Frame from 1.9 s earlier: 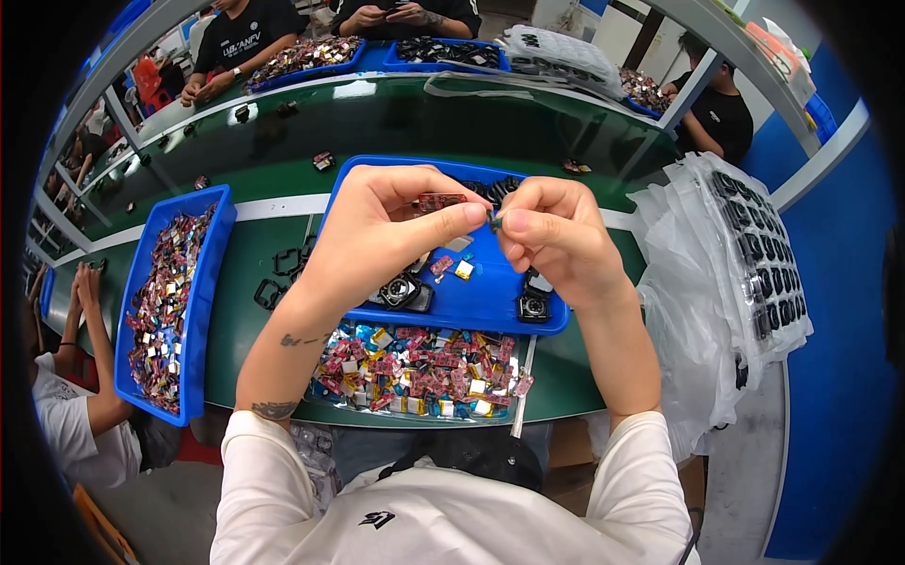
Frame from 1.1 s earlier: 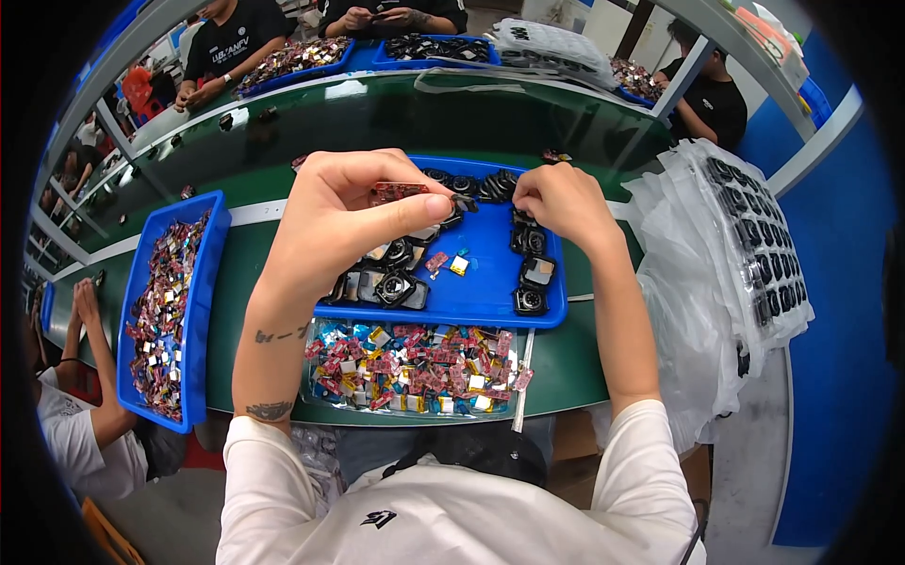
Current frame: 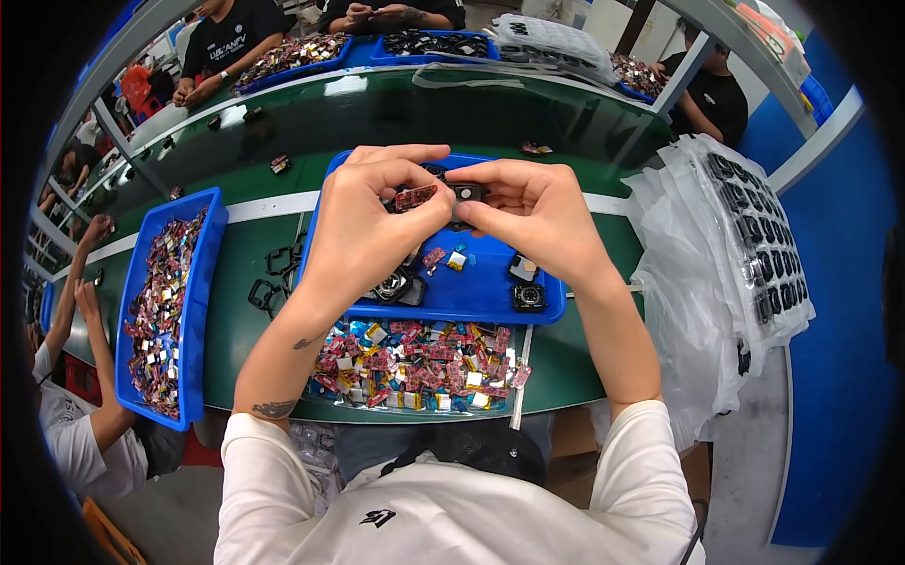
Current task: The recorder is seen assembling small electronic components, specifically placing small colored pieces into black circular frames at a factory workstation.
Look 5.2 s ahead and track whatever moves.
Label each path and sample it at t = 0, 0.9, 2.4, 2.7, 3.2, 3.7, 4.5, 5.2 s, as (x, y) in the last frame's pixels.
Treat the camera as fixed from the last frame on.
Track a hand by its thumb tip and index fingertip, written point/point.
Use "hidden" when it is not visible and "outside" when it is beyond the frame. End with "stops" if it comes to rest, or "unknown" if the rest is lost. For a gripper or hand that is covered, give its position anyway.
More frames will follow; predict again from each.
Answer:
red circuit board with battery: (414, 199) (457, 179) (486, 179) (612, 142) (612, 151) (580, 162) stops
black plastic casing: (465, 195) (479, 185) (491, 179) (608, 137) (613, 146) (575, 155) stops
red circuit board with battery: hidden hidden hidden hidden hidden (447, 349) (451, 214) (435, 203)
left hand: (446, 198)/(440, 191) (441, 190)/(435, 177) (394, 152)/(401, 111) (306, 99)/(319, 63) (301, 97)/(318, 72) (352, 125)/(384, 115) (426, 221)/(424, 196) (426, 224)/(403, 211)
right hand: (463, 209)/(451, 177) (488, 175)/(483, 160) (515, 154)/(511, 171) (612, 145)/(617, 150) (609, 152)/(621, 152) (453, 357)/(449, 342) (466, 195)/(464, 185) (496, 177)/(477, 113)

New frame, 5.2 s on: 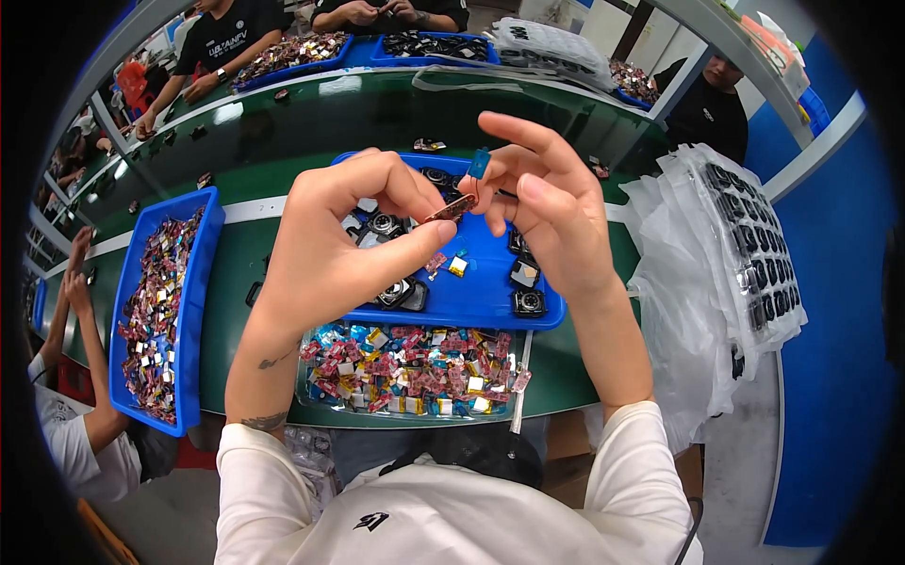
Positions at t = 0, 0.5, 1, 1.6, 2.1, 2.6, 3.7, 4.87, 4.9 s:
red circuit board with battery: (450, 210) (425, 212) (389, 220) (391, 193) (363, 184) (377, 178) (414, 187) (455, 176) (457, 176)
black plastic casing: hidden hidden hidden hidden (452, 198) (449, 177) (459, 180) (466, 173) (468, 173)
left hand: (439, 231)/(416, 218) (461, 236)/(438, 214) (448, 222)/(442, 222) (433, 200)/(431, 200) (416, 188)/(414, 188) (420, 175)/(419, 179) (436, 183)/(432, 178) (445, 183)/(437, 175) (445, 183)/(435, 175)
right hand: (512, 187)/(493, 122) (497, 198)/(500, 192) (500, 212)/(494, 216) (491, 200)/(487, 187) (457, 202)/(446, 188) (459, 169)/(455, 156) (466, 172)/(457, 155) (473, 181)/(489, 166) (473, 182)/(490, 167)

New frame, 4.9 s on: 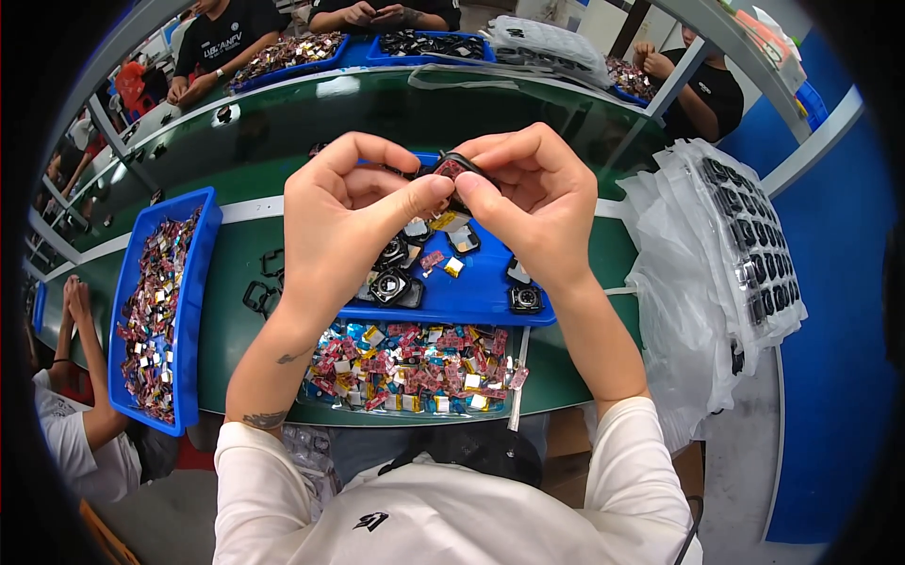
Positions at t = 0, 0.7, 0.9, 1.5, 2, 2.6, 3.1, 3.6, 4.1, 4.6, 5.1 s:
red circuit board with battery: (450, 171) (448, 174) (440, 246) (613, 162) (590, 156) hidden hidden hidden (581, 162) stops
black plastic casing: (461, 168) (451, 171) (452, 251) (616, 156) (591, 151) hidden hidden hidden (574, 153) stops
red circuit board with battery: hidden hidden hidden hidden hidden (397, 352) (432, 243) (463, 210) (424, 206) (398, 218) (408, 226)
left hand: (438, 178)/(428, 171) (433, 182)/(427, 179) (435, 233)/(423, 228) (398, 159)/(402, 117) (389, 133)/(398, 103) (406, 157)/(414, 140) (404, 224)/(407, 224) (422, 219)/(421, 205) (422, 218)/(398, 212) (443, 236)/(432, 229) (446, 240)/(440, 238)
right hand: (466, 177)/(482, 162) (468, 175)/(467, 142) (476, 241)/(458, 232) (606, 169)/(622, 164) (586, 158)/(590, 150) (397, 362)/(397, 349) (451, 247)/(453, 221) (480, 213)/(488, 189) (486, 210)/(475, 187) (475, 226)/(478, 217) (472, 212)/(470, 225)

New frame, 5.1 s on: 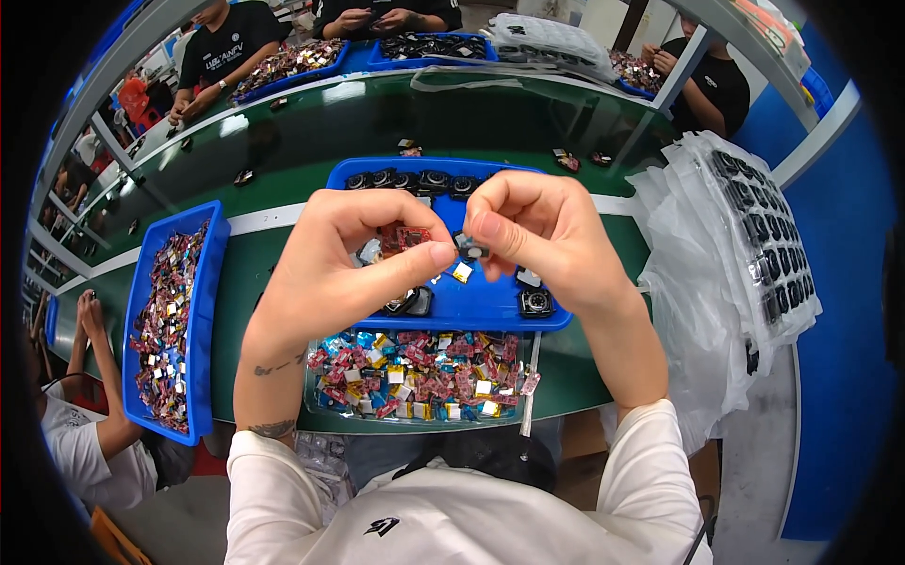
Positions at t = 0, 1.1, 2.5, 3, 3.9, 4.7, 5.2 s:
red circuit board with battery: (407, 239) (386, 200) (392, 210) (442, 188) (462, 200) (455, 202) (427, 186)
black plastic casing: (470, 246) (446, 196) (446, 209) (460, 194) (481, 193) (458, 205) (435, 204)
left hand: (447, 251)/(441, 249) (427, 199)/(423, 203) (433, 194)/(428, 194) (432, 191)/(427, 184) (443, 204)/(439, 197) (438, 205)/(435, 196) (380, 182)/(384, 138)
right hand: (472, 222)/(472, 234) (456, 196)/(452, 171) (456, 203)/(452, 178) (473, 182)/(470, 158) (478, 188)/(477, 165) (473, 187)/(473, 170) (474, 210)/(452, 198)

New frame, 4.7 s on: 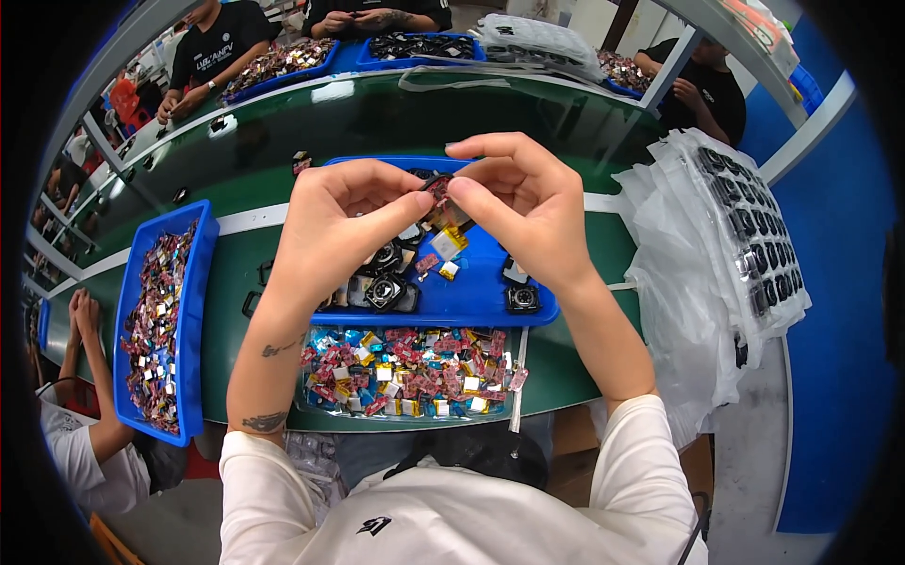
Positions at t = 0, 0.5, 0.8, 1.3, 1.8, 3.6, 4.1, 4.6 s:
red circuit board with battery: (440, 192) (415, 182) (561, 130) (610, 165) (580, 160) stops
black plastic casing: (443, 195) (422, 199) (556, 126) (611, 157) (571, 150) stops
black casing with circuit board: (466, 135) (466, 135) (466, 135) (466, 135) (466, 135) (440, 134) (479, 97) (468, 90)
left hand: (424, 199)/(421, 191) (367, 176)/(372, 133) (350, 140)/(349, 105) (335, 130)/(336, 106) (275, 116)/(287, 95) unknown
right hand: (460, 180)/(459, 164) (461, 204)/(439, 192) (573, 133)/(571, 130) (610, 165)/(621, 160) (523, 148)/(534, 130) (442, 155)/(452, 137) (479, 102)/(498, 100) (471, 100)/(483, 95)

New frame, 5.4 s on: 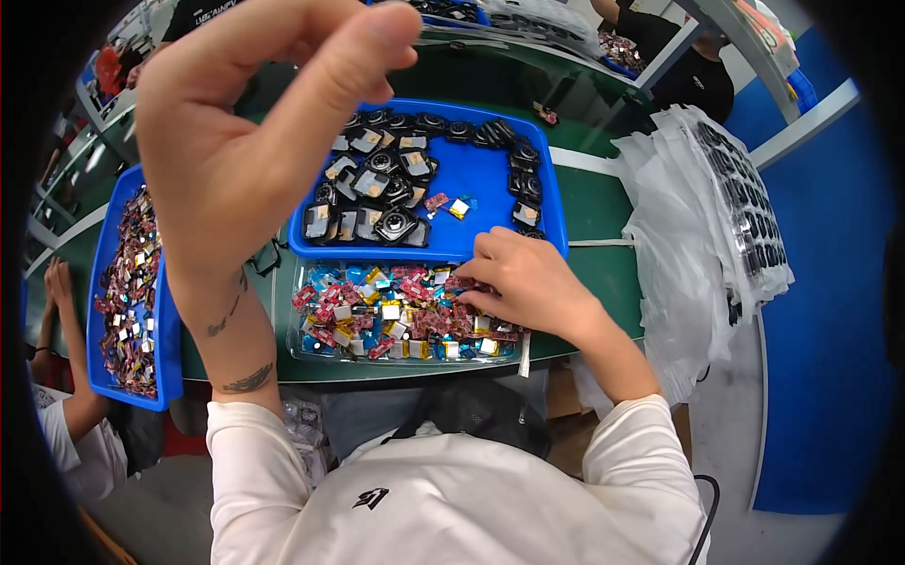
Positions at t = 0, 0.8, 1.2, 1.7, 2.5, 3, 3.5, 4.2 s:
red circuit board with battery: (461, 284) (442, 128) (470, 104) (464, 104) (430, 111) (410, 101) (411, 106) (369, 82)
left hand: (369, 29)/(374, 41) (426, 114)/(424, 101) (464, 109)/(450, 103) (440, 113)/(420, 106) (480, 117)/(471, 108) (461, 102)/(450, 104) (469, 120)/(462, 121) (426, 82)/(418, 88)
right hand: (472, 297)/(471, 277) (471, 136)/(460, 115) (508, 108)/(493, 86) (499, 114)/(488, 92) (507, 102)/(506, 110) (512, 72)/(491, 94) (471, 98)/(461, 106) (433, 170)/(438, 148)

